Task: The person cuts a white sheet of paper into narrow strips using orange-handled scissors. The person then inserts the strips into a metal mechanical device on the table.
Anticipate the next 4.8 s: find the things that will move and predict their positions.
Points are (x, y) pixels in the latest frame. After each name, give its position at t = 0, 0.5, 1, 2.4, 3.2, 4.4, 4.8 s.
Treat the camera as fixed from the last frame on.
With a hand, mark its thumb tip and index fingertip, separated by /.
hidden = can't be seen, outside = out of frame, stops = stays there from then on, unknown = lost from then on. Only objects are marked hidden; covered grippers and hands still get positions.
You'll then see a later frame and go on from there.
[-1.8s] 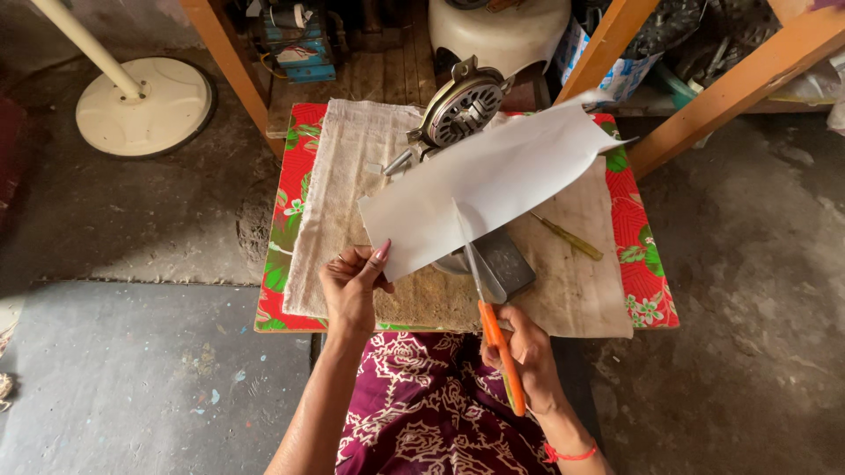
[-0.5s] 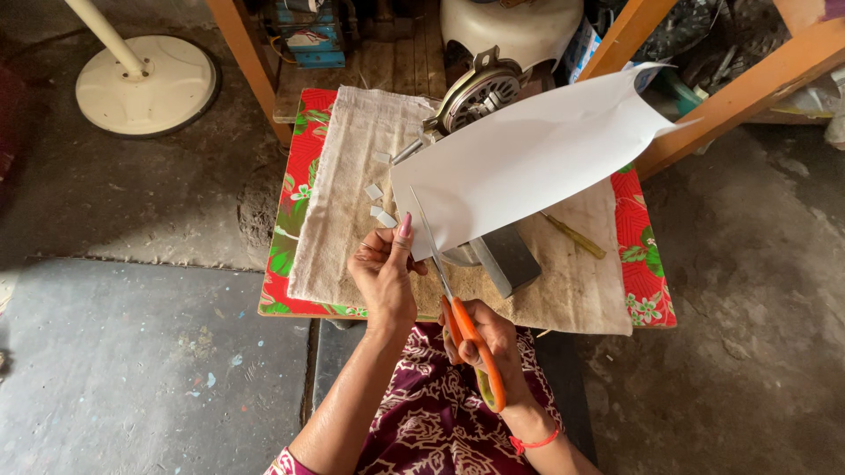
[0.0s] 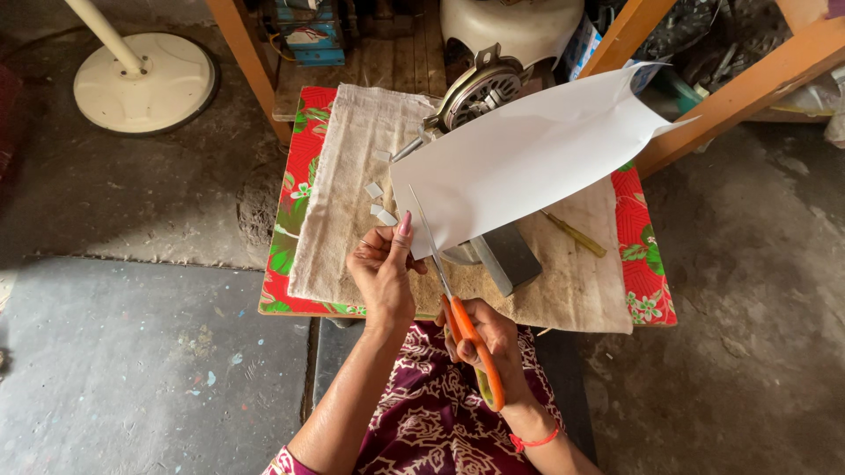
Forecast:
orange-handled scissors: (452, 298) (450, 300) (447, 304) (435, 289) (431, 277) (432, 263) (436, 260)
large white paper sheet: (528, 158) (531, 155) (529, 153) (512, 181) (510, 179) (521, 180) (522, 178)
left hand: (404, 221)/(408, 237) (402, 221)/(409, 239) (401, 221)/(407, 237) (395, 211)/(395, 239) (395, 216)/(390, 246) (400, 209)/(406, 222) (404, 203)/(412, 224)
right hand: (468, 342)/(444, 317) (464, 346)/(446, 322) (453, 349)/(450, 316) (438, 335)/(433, 302) (434, 321)/(430, 300) (436, 303)/(428, 287) (437, 303)/(436, 284)

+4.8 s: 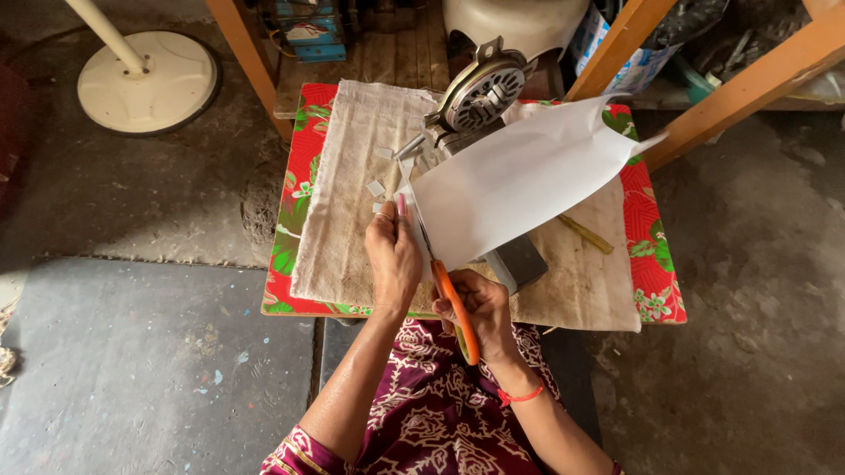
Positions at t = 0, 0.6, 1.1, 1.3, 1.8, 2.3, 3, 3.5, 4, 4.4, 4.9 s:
orange-handled scissors: (436, 261) (455, 248) (477, 263) (557, 253) (539, 287) (539, 288) (538, 294) (529, 292) (514, 288) (499, 272) (439, 269)
large white paper sheet: (522, 178) (546, 190) (578, 208) stops
narrow white paper strip: hidden hidden (450, 238) (444, 249) (449, 269) (446, 266) (447, 265) (445, 267) (432, 263) (422, 265) (415, 236)
left hand: (403, 203)/(411, 224) (434, 204)/(437, 222) (443, 204)/(432, 197) (442, 218)/(448, 229) (465, 242)/(479, 250) (474, 237)/(461, 271) (482, 244)/(482, 261) (475, 248)/(483, 261) (460, 248)/(472, 259) (447, 248)/(462, 256) (407, 215)/(424, 197)
right hand: (437, 305)/(436, 285) (457, 286)/(457, 280) (493, 295)/(478, 296) (561, 301)/(541, 276) (546, 331)/(554, 275) (545, 336)/(552, 271) (546, 340)/(549, 277) (547, 333)/(535, 272) (520, 334)/(516, 278) (508, 320)/(505, 272) (426, 300)/(443, 272)

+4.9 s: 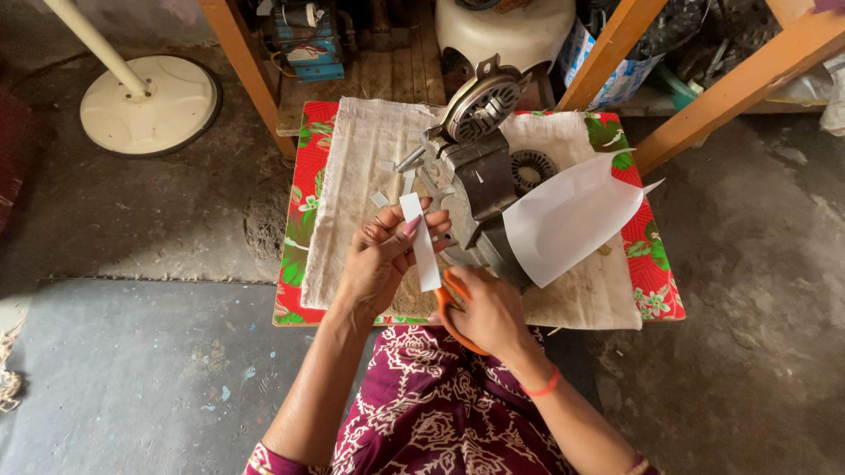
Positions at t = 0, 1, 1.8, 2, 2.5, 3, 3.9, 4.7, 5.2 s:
narrow white paper strip: (421, 241) (450, 232) (495, 249) (505, 231) (509, 226) (516, 214) (491, 190) (495, 138) (488, 136)
left hand: (414, 222)/(429, 204) (431, 231)/(425, 216) (482, 243)/(480, 234) (493, 228)/(490, 213) (491, 224)/(490, 216) (498, 219)/(498, 200) (489, 178)/(485, 176) (391, 183)/(387, 187) (392, 185)/(388, 186)
right hand: (433, 304)/(449, 276) (493, 242)/(494, 227) (497, 260)/(499, 227) (506, 241)/(514, 214) (509, 236)/(515, 211) (518, 218)/(527, 200) (486, 196)/(489, 193) (494, 141)/(500, 140) (484, 136)/(491, 141)

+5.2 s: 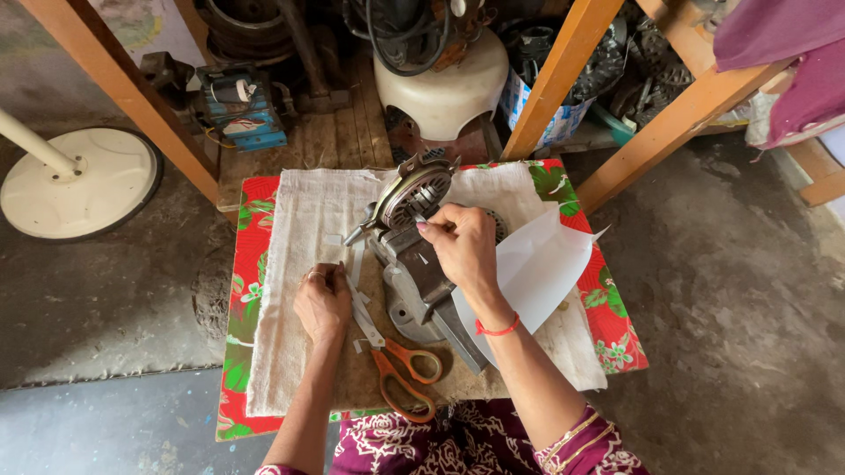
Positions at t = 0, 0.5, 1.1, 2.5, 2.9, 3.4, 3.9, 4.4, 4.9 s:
narrow white paper strip: (426, 224) (423, 225) (428, 234) (428, 229) (433, 234) (433, 233) (435, 231) (433, 231) (438, 237)
right hand: (421, 225)/(430, 228) (418, 228)/(427, 230) (411, 236)/(426, 233) (414, 225)/(424, 222) (419, 236)/(432, 234) (420, 226)/(428, 229) (419, 224)/(423, 228) (415, 220)/(425, 224) (491, 200)/(491, 206)

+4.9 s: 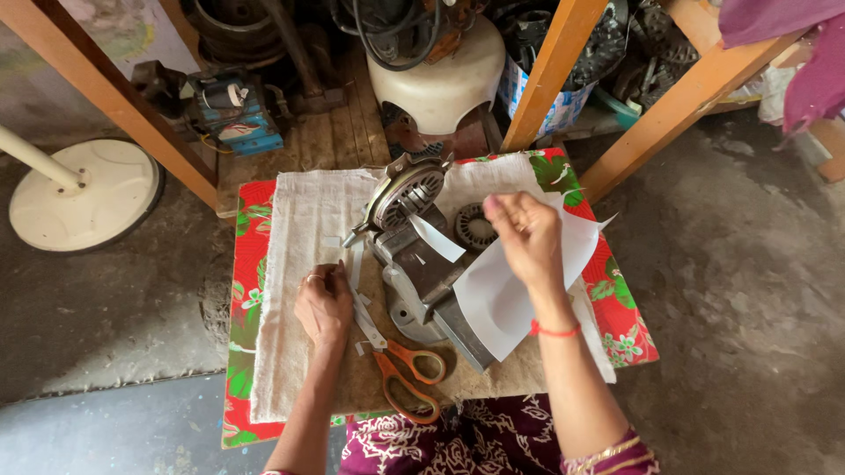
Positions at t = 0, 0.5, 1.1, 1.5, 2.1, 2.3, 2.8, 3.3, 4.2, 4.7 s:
left hand: (337, 269)/(334, 271) (429, 252)/(380, 190) (413, 236)/(400, 215) (413, 237)/(402, 218) (412, 237)/(401, 221) (411, 236)/(402, 219) (412, 234)/(402, 212) (411, 234)/(402, 216) (412, 235)/(403, 211) (413, 235)/(401, 209)
right hand: (488, 202)/(489, 208) (465, 251)/(460, 234) (426, 230)/(430, 231) (427, 230)/(425, 238) (422, 235)/(419, 240) (472, 213)/(457, 227) (434, 232)/(431, 240) (424, 233)/(423, 246) stops

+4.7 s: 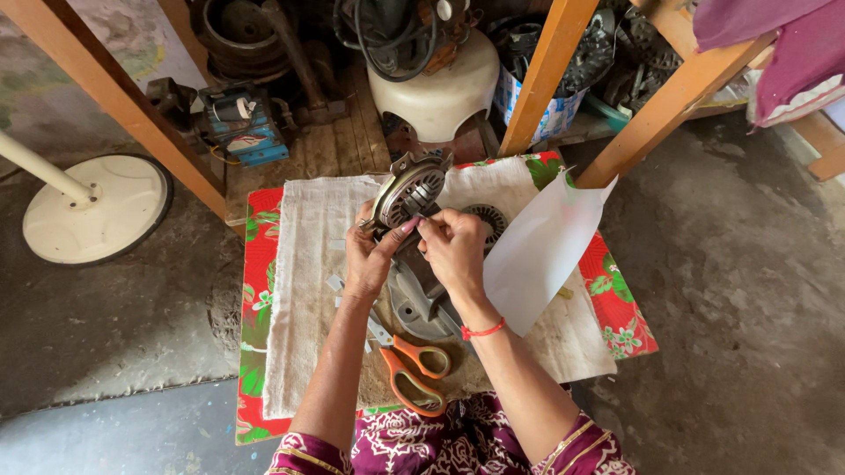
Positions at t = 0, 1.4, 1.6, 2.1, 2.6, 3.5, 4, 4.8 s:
narrow white paper strip: (424, 220) (423, 221) (423, 221) (433, 229) (426, 226) (433, 227) (447, 234) (447, 234)
left hand: (413, 226)/(400, 202) (411, 226)/(399, 203) (412, 226)/(400, 204) (412, 227)/(400, 205) (407, 257)/(371, 207) (354, 291)/(345, 285) (356, 293)/(350, 289) (376, 292)/(341, 264)
right hand: (421, 220)/(420, 231) (423, 218)/(424, 235) (421, 219)/(424, 230) (416, 230)/(424, 227) (420, 224)/(427, 231) (416, 239)/(427, 226) (392, 356)/(397, 358) (393, 358)/(399, 346)

